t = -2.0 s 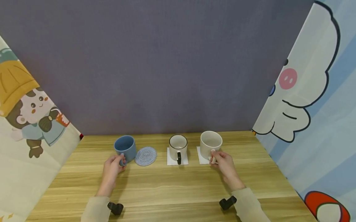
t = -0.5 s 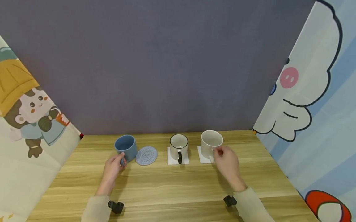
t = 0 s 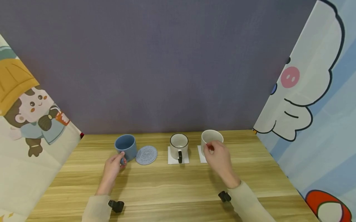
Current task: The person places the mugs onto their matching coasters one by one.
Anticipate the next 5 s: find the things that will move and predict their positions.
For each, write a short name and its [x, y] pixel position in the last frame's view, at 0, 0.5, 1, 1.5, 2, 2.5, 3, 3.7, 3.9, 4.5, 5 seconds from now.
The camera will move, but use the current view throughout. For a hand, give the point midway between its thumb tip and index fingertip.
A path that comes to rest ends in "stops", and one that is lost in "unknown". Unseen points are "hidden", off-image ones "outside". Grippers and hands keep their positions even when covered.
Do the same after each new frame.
right hand: [207, 148] [196, 146] [188, 143] [180, 142] [173, 142] [165, 144] [161, 145] [157, 149] [156, 148] [154, 150] [154, 152]

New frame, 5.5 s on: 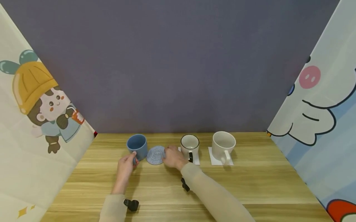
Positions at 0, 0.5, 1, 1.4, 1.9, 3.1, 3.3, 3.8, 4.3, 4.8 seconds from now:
blue mug: [137, 147] [138, 147] [138, 147] [138, 148] [137, 147] [144, 146] [146, 145] [149, 145] [151, 145] [153, 145]
left hand: [137, 157] [137, 157] [136, 157] [136, 158] [136, 158] [143, 157] [144, 156] [148, 155] [151, 156] [153, 156]

